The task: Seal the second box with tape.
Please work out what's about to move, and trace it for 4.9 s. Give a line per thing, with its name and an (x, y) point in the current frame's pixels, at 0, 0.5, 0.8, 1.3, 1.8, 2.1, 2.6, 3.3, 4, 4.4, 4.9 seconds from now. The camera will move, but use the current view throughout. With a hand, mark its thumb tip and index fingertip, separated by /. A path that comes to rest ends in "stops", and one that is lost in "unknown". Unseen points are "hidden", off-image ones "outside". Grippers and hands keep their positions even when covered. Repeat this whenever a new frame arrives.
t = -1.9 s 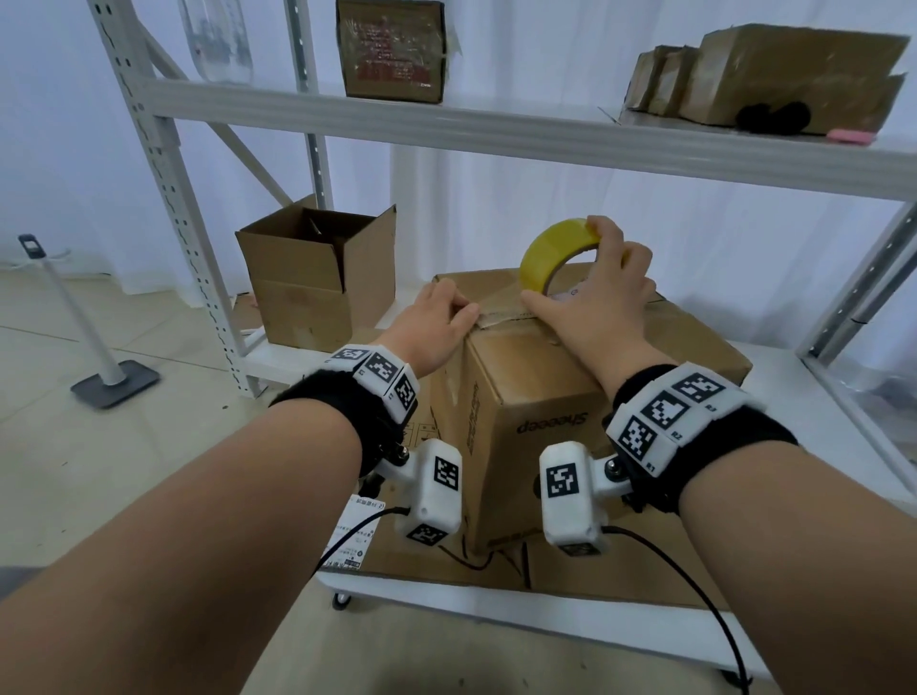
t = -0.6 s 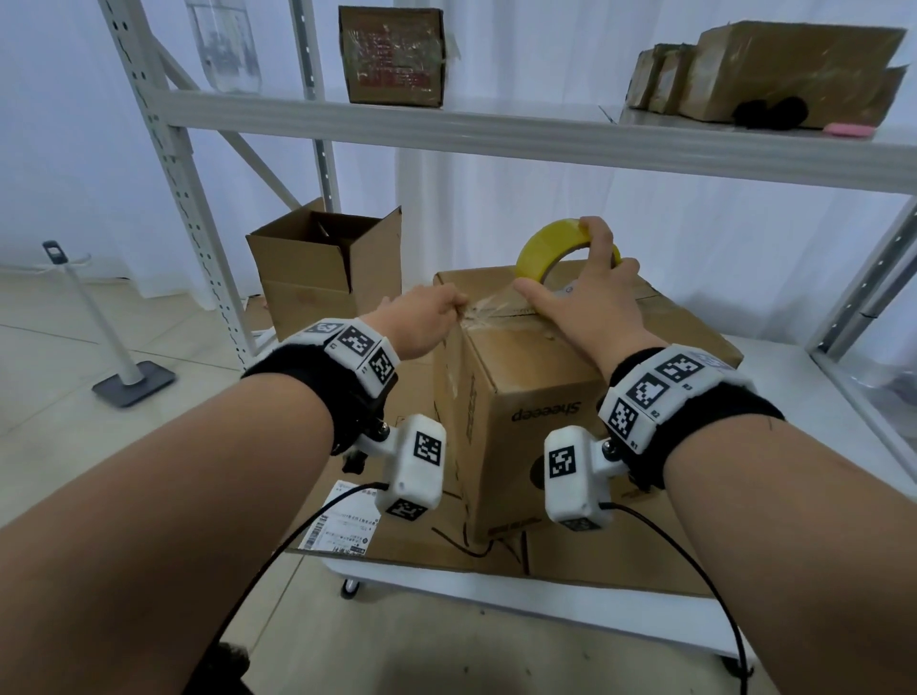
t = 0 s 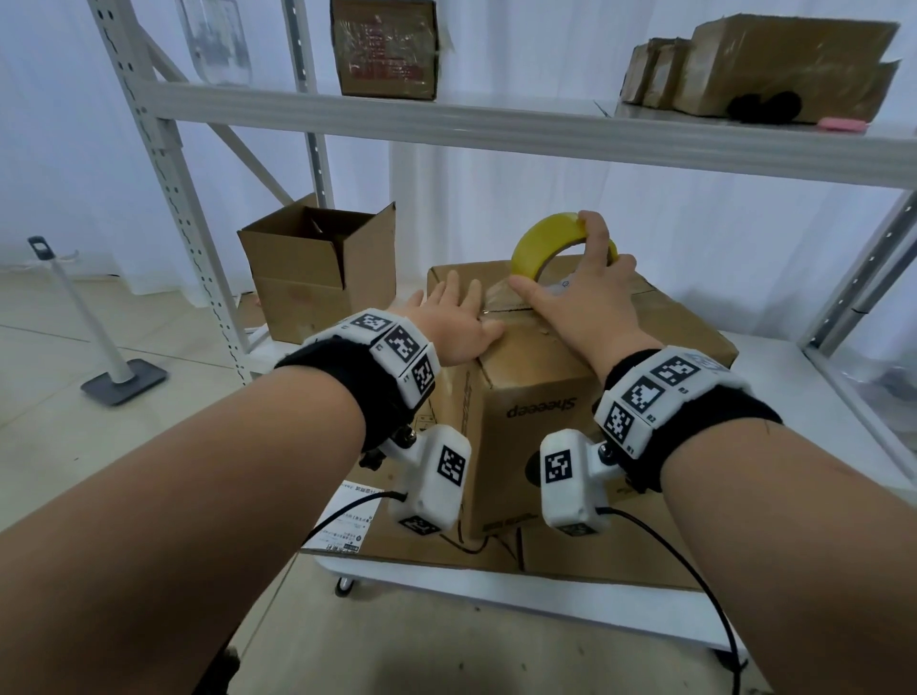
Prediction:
yellow tape roll: (560, 252) (554, 250) (553, 248) (547, 245) (585, 248) (584, 248) (578, 245) (607, 265) (593, 260) (579, 254) (554, 245)
left hand: (500, 322)/(472, 281) (511, 337)/(479, 293) (512, 327)/(484, 300) (509, 334)/(483, 293) (516, 335)/(490, 292) (535, 334)/(500, 290) (496, 324)/(476, 294) (501, 286)/(450, 271) (523, 321)/(458, 272) (511, 306)/(455, 271) (470, 271)/(417, 270)
right hand: (513, 276)/(582, 213) (510, 276)/(573, 209) (512, 262)/(570, 211) (511, 273)/(574, 209) (538, 280)/(608, 211) (542, 273)/(606, 213) (532, 276)/(612, 201) (559, 296)/(681, 222) (548, 286)/(654, 226) (542, 274)/(633, 218) (566, 261)/(623, 288)

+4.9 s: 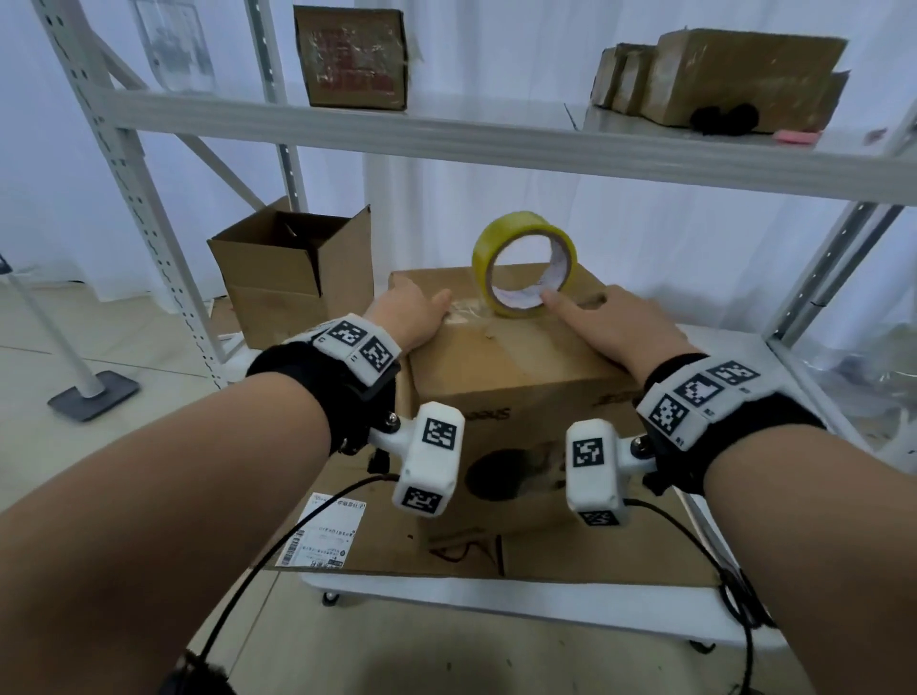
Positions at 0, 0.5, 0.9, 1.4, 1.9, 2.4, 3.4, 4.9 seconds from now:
yellow tape roll: (524, 264) (524, 264) (423, 288) (461, 291) (463, 306) (511, 292) (500, 291) (499, 288)
closed printed cardboard box: (516, 394) (467, 408) stops
left hand: (444, 289)/(393, 286) (405, 320)/(393, 301) (386, 328)/(397, 318) (393, 318)/(394, 317) (400, 309)/(400, 303) (404, 312)/(405, 300) (421, 319)/(399, 294) (446, 338)/(426, 305)
right hand: (535, 284)/(592, 301) (501, 325)/(571, 287) (433, 291)/(424, 227) (412, 271)/(461, 242) (415, 268)/(452, 261) (466, 277)/(478, 274) (468, 276)/(491, 239) (466, 276)/(499, 241)

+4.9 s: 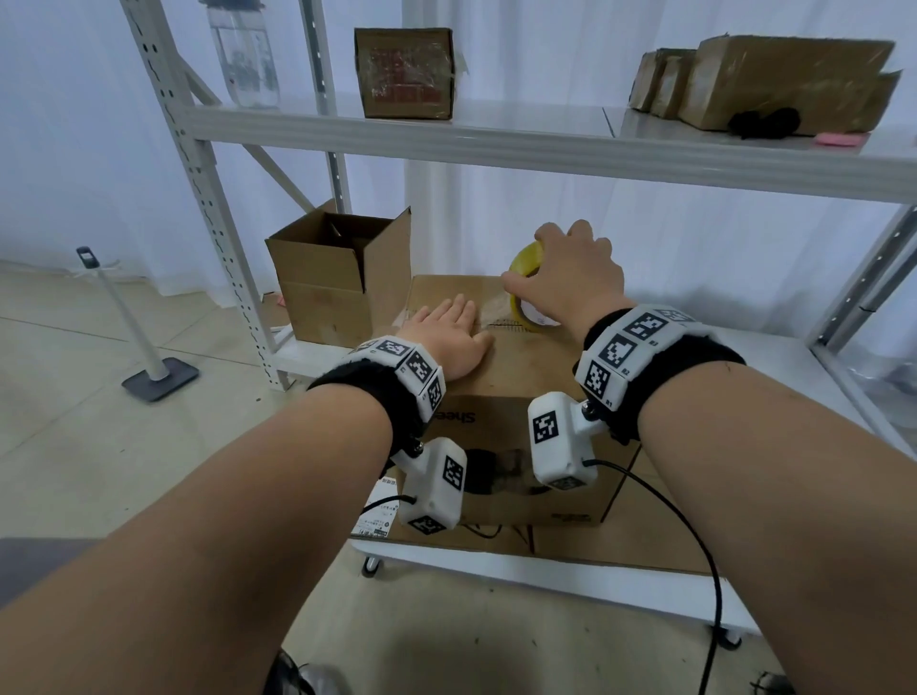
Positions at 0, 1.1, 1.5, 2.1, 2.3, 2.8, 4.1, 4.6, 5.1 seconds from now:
yellow tape roll: (536, 285) (585, 281) (575, 282) (577, 276) (556, 277) (553, 285) (574, 296) (591, 299) (623, 307)
left hand: (487, 330)/(468, 300) (493, 333)/(470, 302) (535, 343)/(501, 306) (495, 335)/(472, 309) (473, 328)/(447, 301) (497, 334)/(483, 302) (541, 352)/(512, 312) stops
right hand: (507, 273)/(538, 241) (544, 275)/(616, 244) (537, 280)/(603, 241) (535, 272)/(615, 251) (516, 267)/(597, 257) (511, 261)/(562, 240) (543, 261)/(586, 253) (561, 279)/(607, 249) (582, 294)/(631, 246)

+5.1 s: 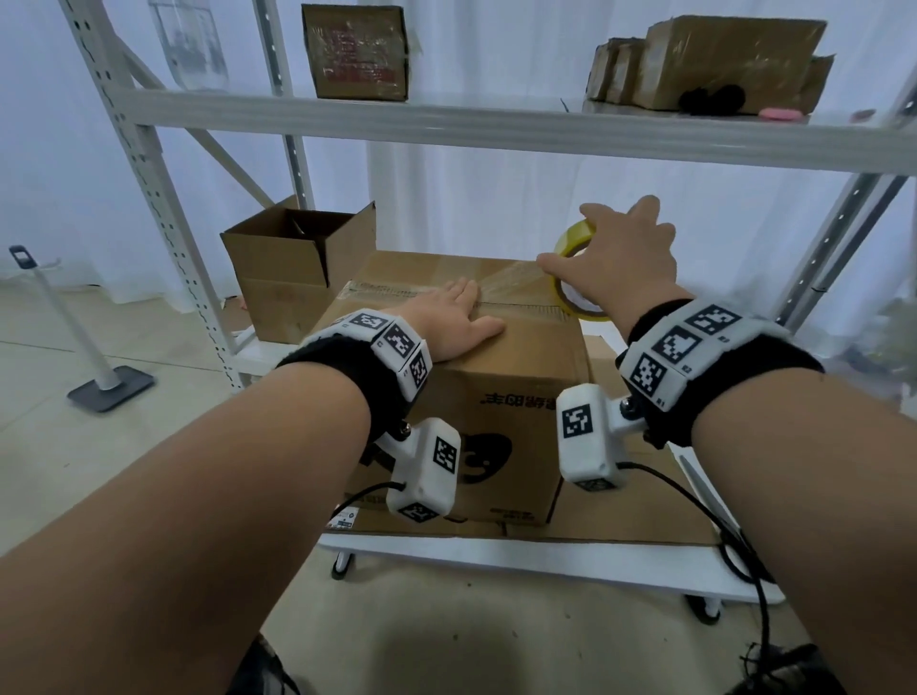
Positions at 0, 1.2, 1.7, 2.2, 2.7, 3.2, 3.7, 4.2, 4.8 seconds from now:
yellow tape roll: (583, 271) (605, 271) (607, 270) (601, 268) (605, 270) (586, 264) (591, 266) (613, 262) (625, 304)
left hand: (498, 320)/(471, 281) (508, 320)/(467, 281) (548, 325)/(494, 280) (495, 307)/(488, 288) (502, 318)/(455, 281) (557, 328)/(517, 285) (554, 330)/(512, 275) (553, 332)/(510, 279) (554, 333)/(517, 284)
right hand: (540, 257)/(588, 209) (566, 233)/(637, 221) (571, 237)/(633, 222) (560, 240)/(632, 220) (565, 243)/(636, 231) (542, 240)/(609, 217) (554, 235)/(615, 217) (570, 242)/(632, 208) (588, 277)/(644, 255)

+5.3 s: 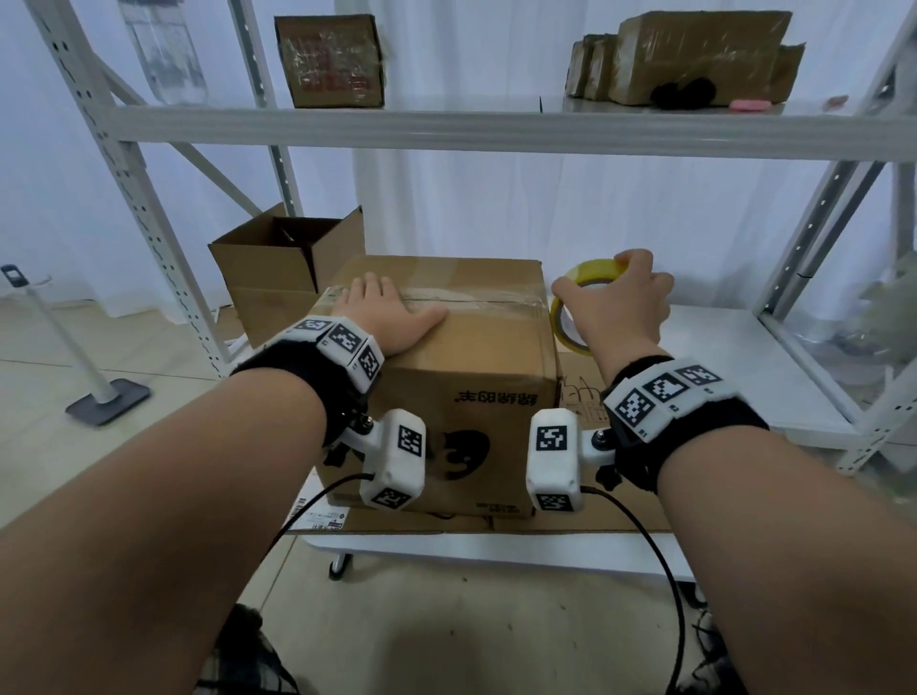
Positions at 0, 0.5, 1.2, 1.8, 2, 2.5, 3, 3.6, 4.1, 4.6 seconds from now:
yellow tape roll: (590, 307) (594, 281) (612, 319) (623, 311) (619, 324) (609, 339) (477, 391) stops
closed printed cardboard box: (437, 377) (437, 377) (437, 377) (437, 377) (437, 377) (450, 368) (482, 358) (486, 344) (481, 336) (481, 336)
left hand: (441, 306)/(383, 277) (517, 327)/(484, 288) (516, 329)/(485, 292) (548, 328)/(490, 286) (547, 329)/(490, 288) (579, 335)/(533, 289) (529, 354)/(553, 303) (440, 301)/(429, 288) (443, 292)/(438, 293) (473, 307)/(478, 294)
right hand: (558, 280)/(615, 259) (558, 271)/(617, 235) (578, 293)/(627, 272) (585, 287)/(635, 263) (587, 300)/(631, 284) (574, 317)/(615, 298) (578, 329)/(599, 325) (539, 296)/(541, 281) (519, 291)/(522, 295) (513, 306)/(480, 292)

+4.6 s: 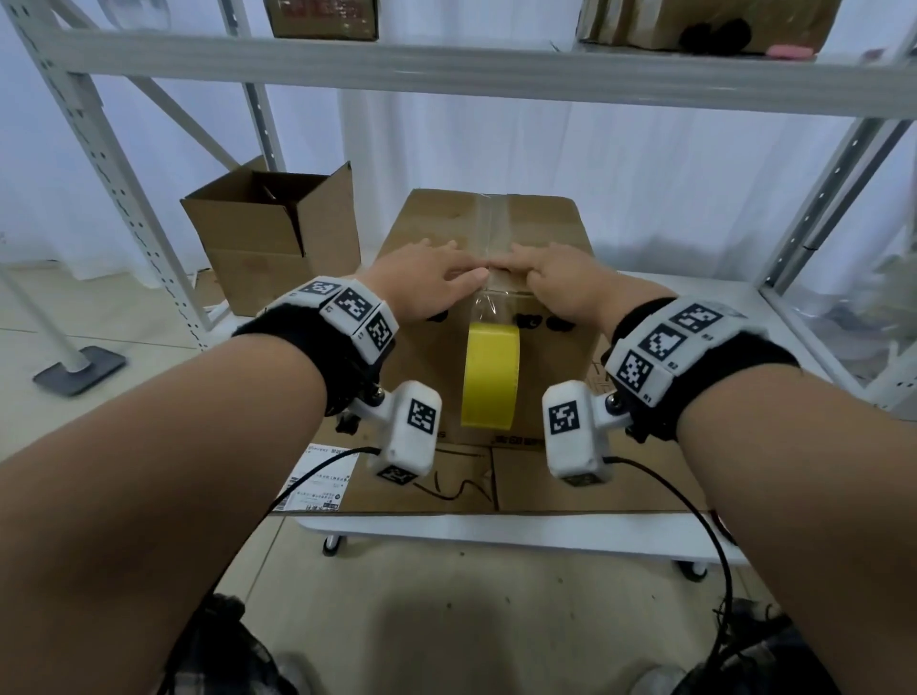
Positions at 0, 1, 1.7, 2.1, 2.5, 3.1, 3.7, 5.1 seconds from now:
yellow tape roll: (490, 375) (490, 375) (490, 375) (490, 375) (510, 378) (507, 401) (504, 387) (504, 387)
left hand: (484, 275)/(487, 260) (463, 290)/(438, 248) (455, 283)/(457, 254) (483, 296)/(460, 316) (506, 310)/(501, 321) (499, 343)/(470, 358) (493, 287)/(492, 262) (518, 315)/(524, 255)
right hand: (527, 274)/(489, 258) (492, 275)/(506, 253) (488, 291)/(501, 253) (486, 294)/(490, 262) (489, 289)/(481, 259) (497, 282)/(483, 260) (493, 305)/(512, 259) (542, 288)/(528, 256)

